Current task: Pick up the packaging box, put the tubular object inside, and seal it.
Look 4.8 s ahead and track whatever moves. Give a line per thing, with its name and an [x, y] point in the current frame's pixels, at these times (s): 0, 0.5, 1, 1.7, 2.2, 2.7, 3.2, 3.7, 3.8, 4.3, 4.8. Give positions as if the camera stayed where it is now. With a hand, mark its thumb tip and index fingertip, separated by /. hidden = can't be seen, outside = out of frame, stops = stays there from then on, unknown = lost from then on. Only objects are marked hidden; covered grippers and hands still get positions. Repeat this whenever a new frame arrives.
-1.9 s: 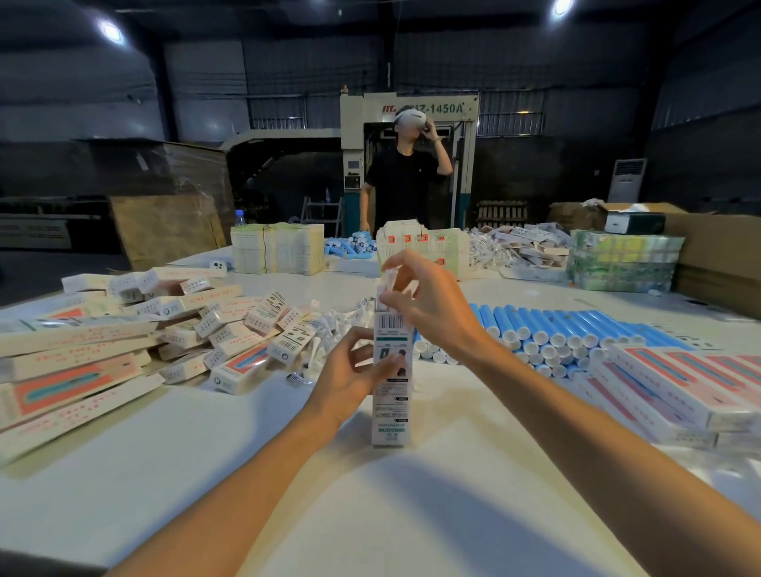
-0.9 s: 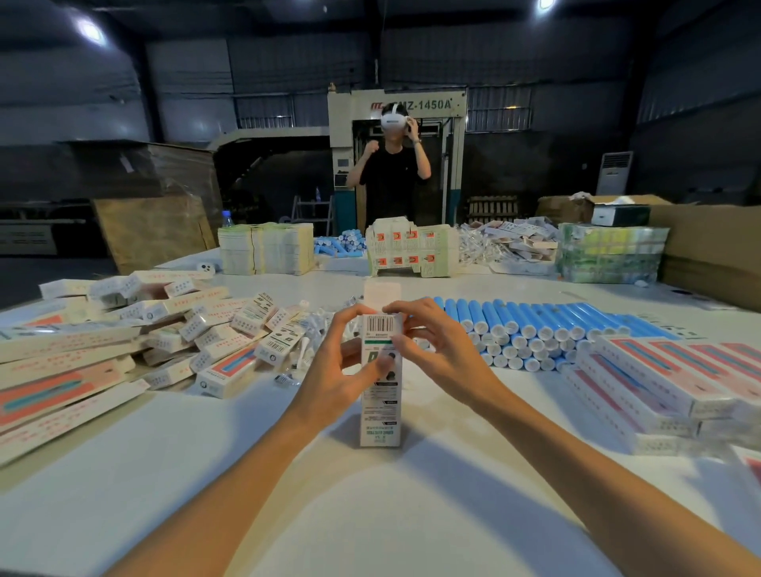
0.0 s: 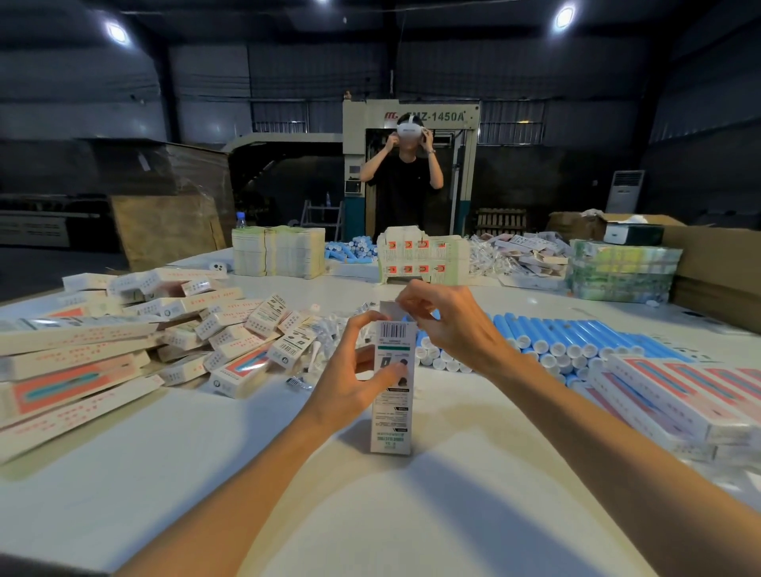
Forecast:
white and pink toothbrush box: [394, 385] [398, 387] [394, 387] [397, 388] [401, 383] [441, 387] [592, 420] [605, 432] [603, 429] [592, 413] [592, 413]
white and pink toothbrush box: [77, 337] [77, 337] [77, 337] [77, 337] [77, 337] [77, 337] [77, 337] [77, 337] [77, 337] [77, 337] [111, 339]
left hand: [405, 367]/[385, 319] [405, 366]/[377, 316] [402, 362]/[375, 314] [402, 360]/[382, 318] [389, 353]/[364, 321] [411, 392]/[398, 358] [405, 408]/[419, 405] [403, 410]/[417, 412] [401, 411]/[417, 413] [282, 351]/[283, 336] [112, 339]/[100, 319]
right hand: [408, 309]/[404, 306] [406, 317]/[402, 312] [404, 321]/[391, 310] [412, 332]/[405, 321] [400, 355]/[383, 351] [429, 384]/[437, 377] [571, 411]/[580, 402] [568, 406]/[578, 391] [529, 387]/[544, 379] [457, 396]/[445, 402] [446, 396]/[436, 404]

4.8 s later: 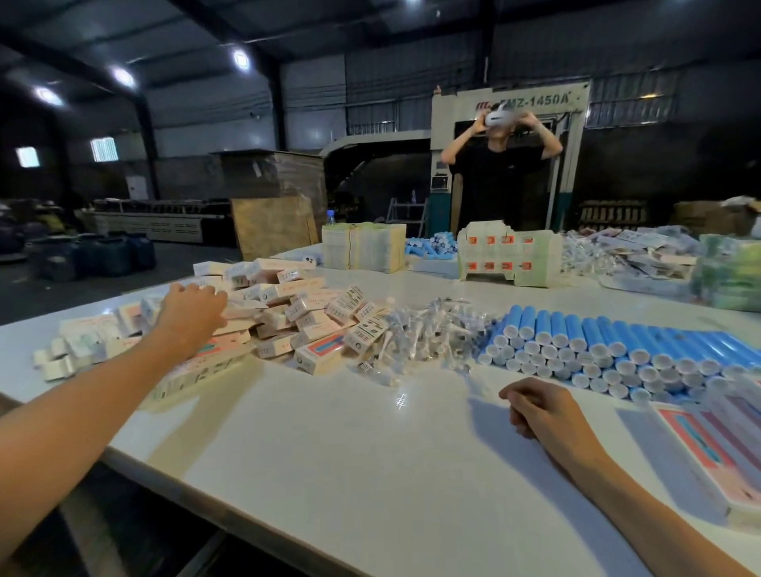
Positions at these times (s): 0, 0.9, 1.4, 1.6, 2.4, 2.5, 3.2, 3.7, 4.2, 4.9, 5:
white and pink toothbrush box: [220, 312] [423, 343] [398, 328] [396, 330] [398, 338] [397, 337] [399, 340] [412, 340] [413, 351] [461, 352] [464, 353]
blue tubular toothbrush handle: hidden hidden hidden hidden hidden hidden [486, 251] [460, 281] hidden hidden hidden
wrapped white brush head: hidden hidden [472, 381] [472, 381] [472, 381] [472, 381] [472, 381] [472, 381] [480, 377] [484, 275] [477, 291]
left hand: [223, 315]/[216, 298] [445, 331]/[437, 329] [447, 327]/[440, 321] [449, 331]/[440, 324] [449, 334]/[440, 326] [450, 334]/[440, 326] [455, 333]/[445, 322] [454, 334]/[444, 323] [426, 330]/[420, 327] [473, 347]/[462, 325] [473, 348]/[464, 325]
right hand: [515, 397]/[502, 403] [525, 316]/[531, 311] [505, 330]/[508, 315] [497, 331]/[510, 300] [500, 341]/[508, 320] [497, 339]/[505, 319] [467, 262]/[486, 248] [453, 284]/[464, 288] [484, 385]/[487, 372] [511, 253]/[501, 257] [493, 269]/[482, 273]

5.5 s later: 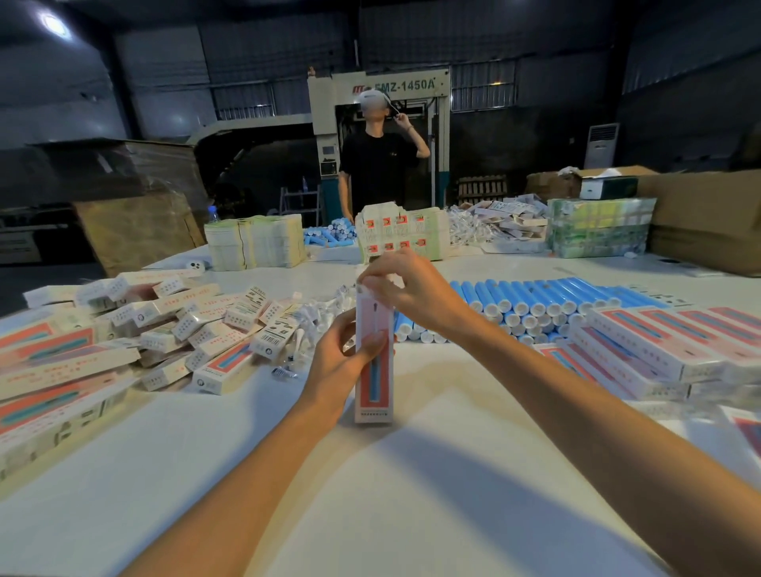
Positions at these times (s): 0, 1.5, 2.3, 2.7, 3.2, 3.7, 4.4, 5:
white and pink toothbrush box: [375, 357] [413, 385] [392, 382] [393, 382] [393, 384] [390, 387] [389, 391] [384, 390]
left hand: [386, 329]/[370, 310] [425, 353]/[412, 318] [408, 348]/[398, 307] [412, 351]/[397, 301] [412, 351]/[403, 303] [410, 354]/[402, 310] [423, 348]/[407, 315] [400, 320]/[401, 310]
right hand: [372, 278]/[364, 280] [432, 308]/[430, 307] [421, 308]/[415, 308] [425, 313]/[419, 310] [430, 315]/[424, 312] [425, 318]/[422, 320] [425, 322]/[422, 323] [414, 319]/[409, 320]

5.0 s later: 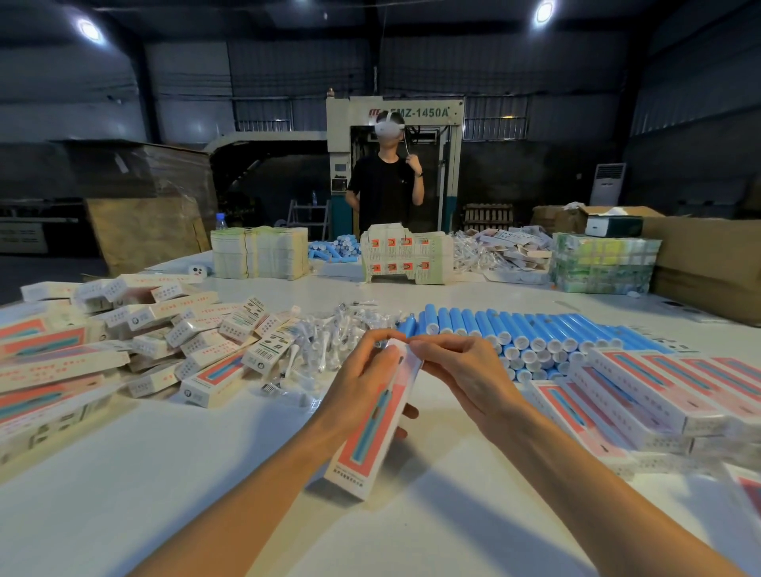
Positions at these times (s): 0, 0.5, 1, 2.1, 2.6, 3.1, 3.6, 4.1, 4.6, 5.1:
white and pink toothbrush box: [375, 418] [370, 416] [375, 415] [367, 417] [375, 417] [373, 424] [366, 421] [363, 417] [371, 415] [441, 355]
left hand: [397, 346]/[399, 335] [390, 338]/[392, 331] [396, 343]/[393, 316] [388, 336]/[390, 329] [397, 341]/[395, 331] [396, 340]/[398, 338] [390, 336]/[399, 335] [381, 332]/[382, 331] [369, 333]/[373, 338] [371, 339]/[372, 337]
right hand: [411, 346]/[406, 346] [412, 335]/[404, 338] [416, 337]/[413, 339] [397, 342]/[395, 331] [414, 346]/[409, 341] [412, 348]/[411, 352] [412, 347]/[404, 346] [405, 338]/[399, 335] [396, 351]/[389, 336] [432, 388]/[439, 339]

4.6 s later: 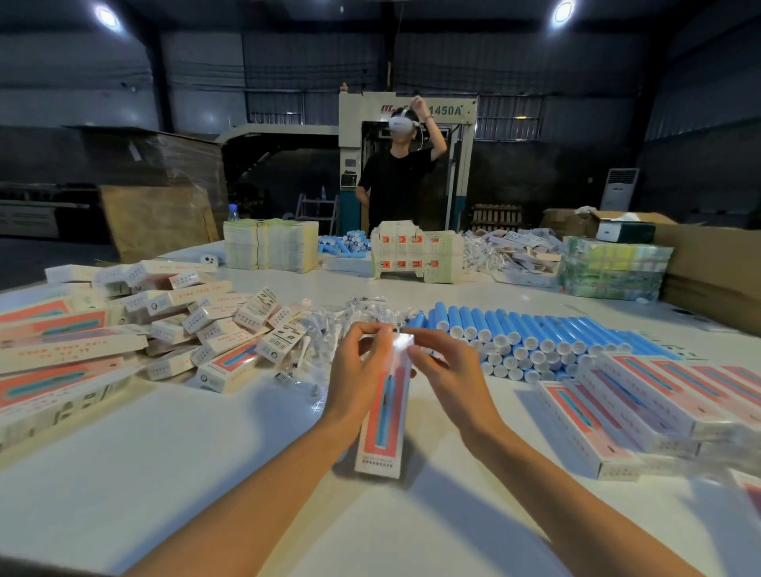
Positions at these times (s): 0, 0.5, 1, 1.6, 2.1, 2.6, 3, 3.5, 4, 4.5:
white and pink toothbrush box: [385, 406] [456, 351] [585, 399] [598, 402] stops
white and pink toothbrush box: [68, 403] [68, 403] [68, 403] [68, 403] [37, 422] [190, 391] [391, 373] [354, 377] [327, 372] [343, 380]
left hand: [385, 326]/[388, 331] [385, 333]/[386, 331] [401, 384]/[412, 381] [361, 369]/[363, 364] [126, 386]/[90, 369] [198, 340]/[200, 347] [338, 329]/[346, 329] [368, 344]/[371, 340] [372, 348]/[376, 344] [389, 353]/[387, 339]
right hand: [410, 345]/[404, 330] [445, 382]/[453, 335] [573, 397]/[584, 383] [436, 381]/[426, 380] [426, 389]/[413, 390] [424, 389]/[412, 392] [426, 390]/[412, 391] [442, 301]/[451, 301] [440, 322]/[439, 312] [442, 277]/[481, 243]

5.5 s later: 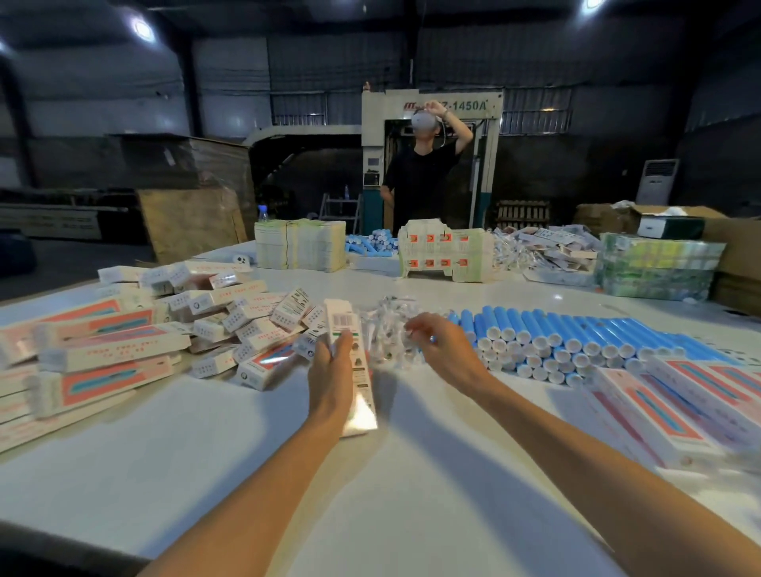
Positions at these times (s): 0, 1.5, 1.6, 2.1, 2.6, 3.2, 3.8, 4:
white and pink toothbrush box: [352, 371] [442, 392] [441, 394] [446, 394] [493, 393] [490, 417] [475, 410] [469, 409]
wrapped white brush head: [408, 334] [437, 300] hidden hidden hidden hidden hidden hidden
left hand: [345, 331]/[348, 330] [448, 361]/[441, 342] [446, 361]/[441, 342] [443, 363]/[420, 310] [490, 362]/[479, 323] [493, 382]/[486, 343] [484, 374]/[468, 333] [486, 379]/[465, 331]
right hand: [422, 336]/[409, 328] [434, 306]/[436, 285] [432, 309]/[430, 305] [451, 354]/[454, 314] [495, 328]/[486, 334] [505, 337]/[504, 334] [490, 334]/[486, 338] [489, 338]/[487, 339]

